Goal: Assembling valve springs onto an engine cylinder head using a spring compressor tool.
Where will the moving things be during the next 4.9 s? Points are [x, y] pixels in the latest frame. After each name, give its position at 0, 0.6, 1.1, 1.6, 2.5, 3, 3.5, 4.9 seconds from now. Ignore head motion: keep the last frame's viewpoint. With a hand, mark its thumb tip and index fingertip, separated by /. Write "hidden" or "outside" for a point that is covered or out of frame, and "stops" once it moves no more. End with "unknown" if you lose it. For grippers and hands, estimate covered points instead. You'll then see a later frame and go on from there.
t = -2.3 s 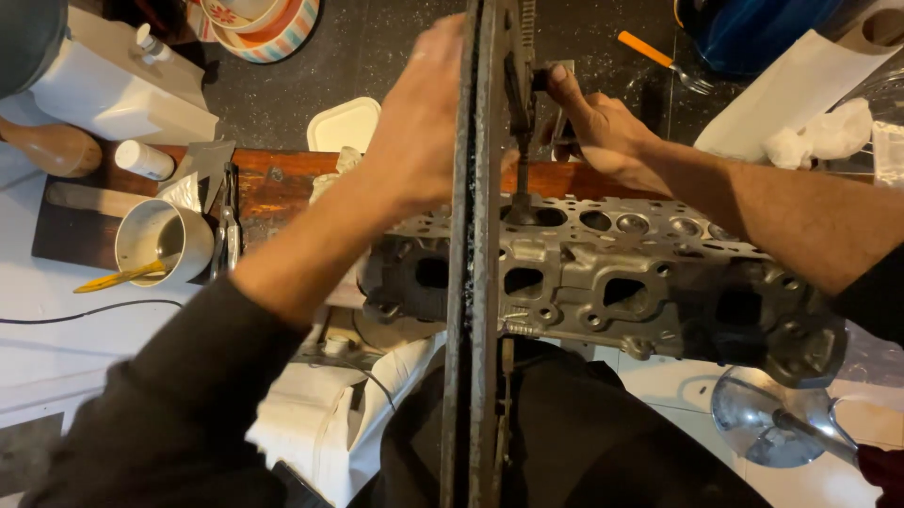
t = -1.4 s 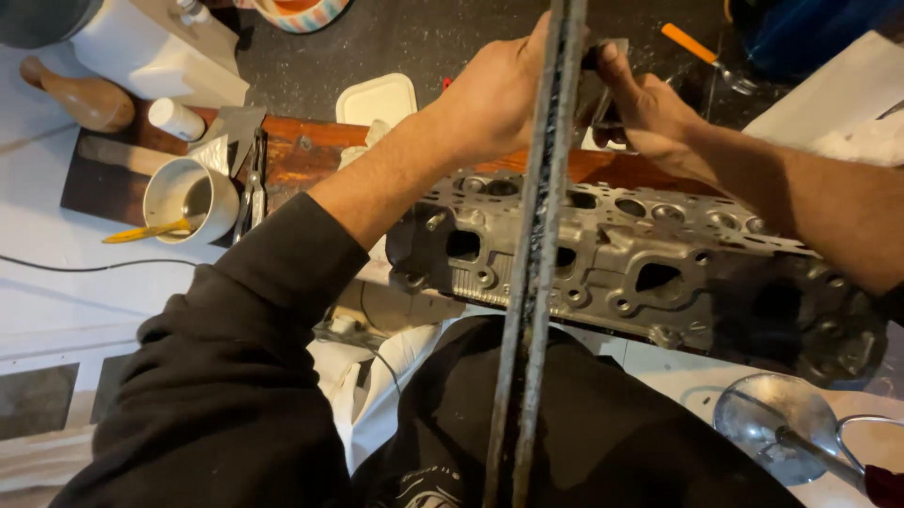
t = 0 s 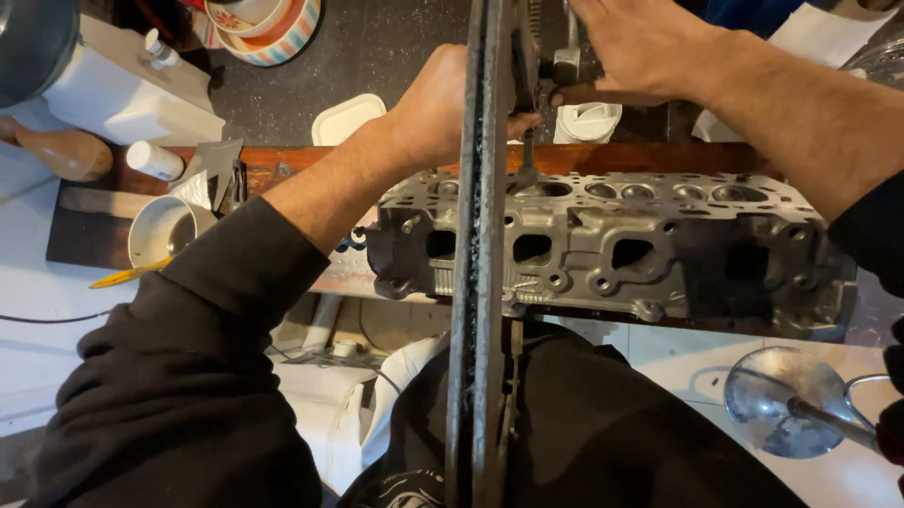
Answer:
C-shaped valve spring compressor: [482, 240] [483, 234] [488, 236] [480, 230] [462, 258] [389, 334] outside outside
small metal compressor adapter sleeve: [514, 333] [514, 333] [514, 333] [514, 333] [532, 337] [542, 408] outside hidden
left hand: [526, 119]/[502, 109] [525, 114]/[502, 101] [534, 117]/[519, 78] [524, 113]/[510, 84] [549, 113]/[536, 63] [487, 141]/[462, 78] [337, 446]/[279, 449] outside

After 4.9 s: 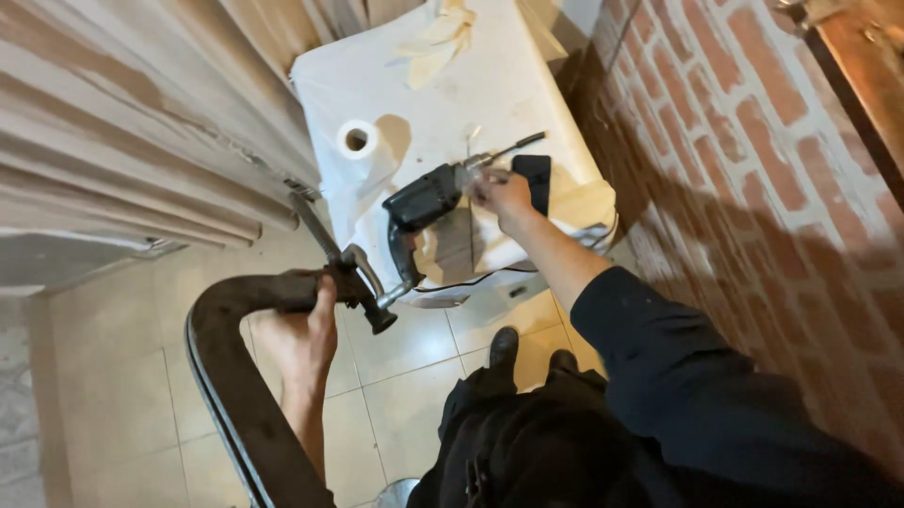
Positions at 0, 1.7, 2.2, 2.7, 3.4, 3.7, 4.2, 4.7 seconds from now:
C-shaped valve spring compressor: [233, 374] hidden [686, 409] outside outside outside outside outside
small metal compressor adapter sleeve: hidden [559, 345] [582, 337] [669, 451] [656, 457] [667, 467] hidden hidden
left hand: [327, 274]/[323, 279] [568, 357]/[566, 339] [589, 330]/[588, 331] [684, 469]/[701, 462] [672, 483]/[686, 482] [682, 497]/[699, 496] outside/[670, 507] outside/[670, 501]

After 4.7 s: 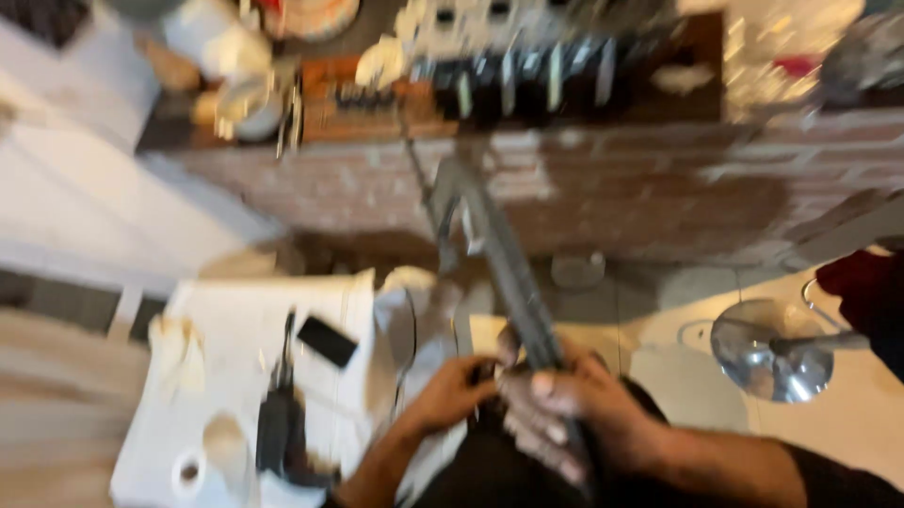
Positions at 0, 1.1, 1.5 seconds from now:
C-shaped valve spring compressor: [520, 296] [522, 277] [492, 292]
left hand: [498, 389]/[504, 370] [494, 353]/[502, 333] [488, 379]/[471, 332]
right hand: [543, 388]/[503, 357] [551, 372]/[509, 347] [521, 386]/[491, 363]

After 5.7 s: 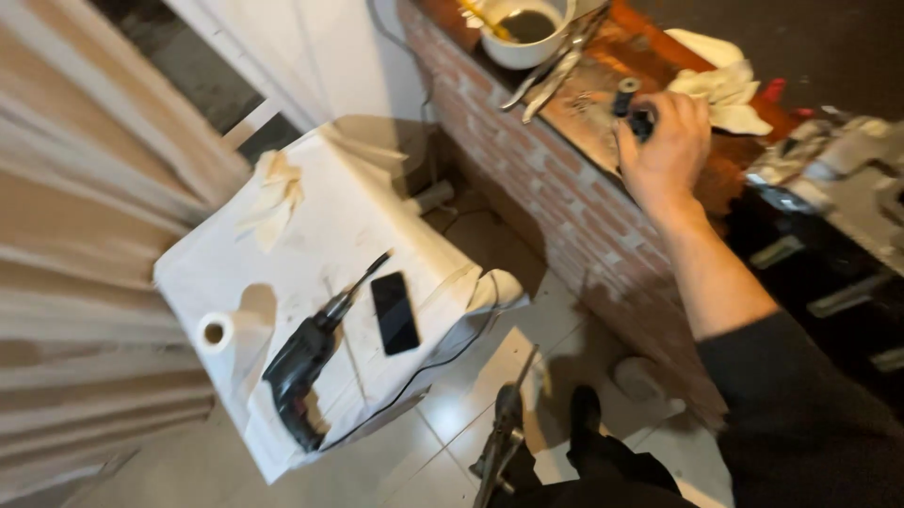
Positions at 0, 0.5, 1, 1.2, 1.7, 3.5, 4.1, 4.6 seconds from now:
C-shaped valve spring compressor: hidden hidden [448, 505] [364, 493] [291, 382] [375, 265] stops
small metal compressor adapter sleeve: hidden hidden hidden outside [438, 321] [451, 294] stops
steel valve spring with retainer: [643, 124] [611, 88] [610, 105] [595, 163] [625, 323] [770, 379] [845, 336] [861, 318]
right hand: [621, 125]/[637, 107] [603, 96]/[618, 84] [608, 90]/[626, 93] [608, 168]/[626, 158] [640, 331]/[656, 325] [795, 402]/[797, 403] [821, 366]/[809, 357] [856, 326]/[838, 327]

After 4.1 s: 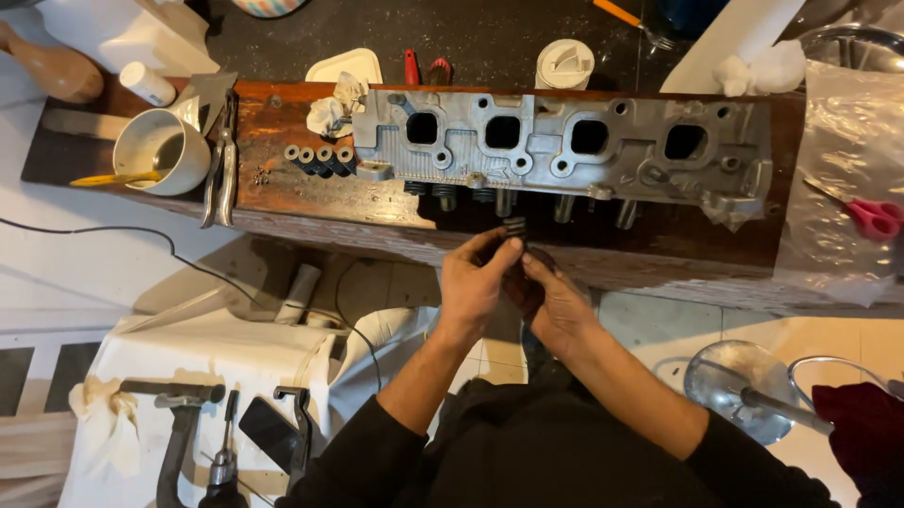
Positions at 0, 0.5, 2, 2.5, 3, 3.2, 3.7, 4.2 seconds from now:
steel valve spring with retainer: [514, 229] [509, 210] [516, 196] [510, 192] [525, 198] [529, 204] [544, 220] [543, 219]
left hand: [518, 244]/[506, 235] [498, 221]/[495, 215] [460, 217]/[458, 217] [484, 244]/[479, 244] [473, 261]/[468, 257] [387, 245]/[383, 246] [269, 193]/[267, 189] [286, 199]/[282, 195]
right hand: [524, 258]/[520, 254] [512, 217]/[515, 221] [521, 199]/[521, 203] [511, 189]/[533, 203] [526, 199]/[528, 215] [526, 204]/[554, 217] [546, 234]/[564, 236] [537, 218]/[560, 227]

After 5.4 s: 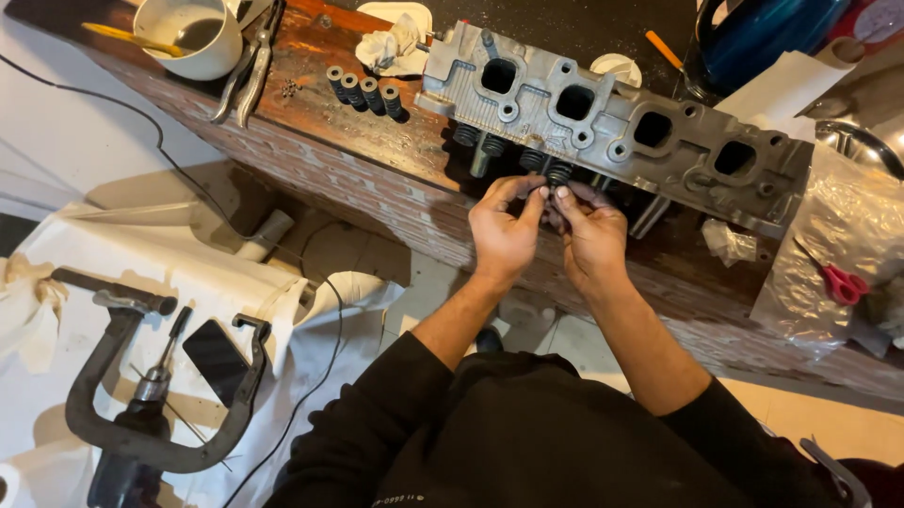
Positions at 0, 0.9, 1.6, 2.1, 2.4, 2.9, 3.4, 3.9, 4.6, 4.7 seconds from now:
steel valve spring with retainer: [558, 175] [558, 178] [561, 189] [569, 190] [575, 194] [581, 207] [583, 206] [581, 185] [573, 171] [573, 171]
left hand: [544, 190]/[543, 182] [555, 193]/[541, 187] [550, 198]/[547, 195] [551, 201]/[552, 196] [452, 194]/[452, 188] [304, 119]/[299, 114] [299, 106]/[293, 105] [518, 211]/[520, 204] [569, 185]/[562, 180] [568, 185]/[562, 182]
right hand: [561, 189]/[569, 185] [558, 197]/[569, 189] [552, 202]/[570, 195] [560, 199]/[576, 206] [572, 208]/[585, 217] [575, 215]/[591, 221] [577, 215]/[594, 219] [575, 193]/[588, 199] [572, 188]/[581, 184] [575, 190]/[583, 186]

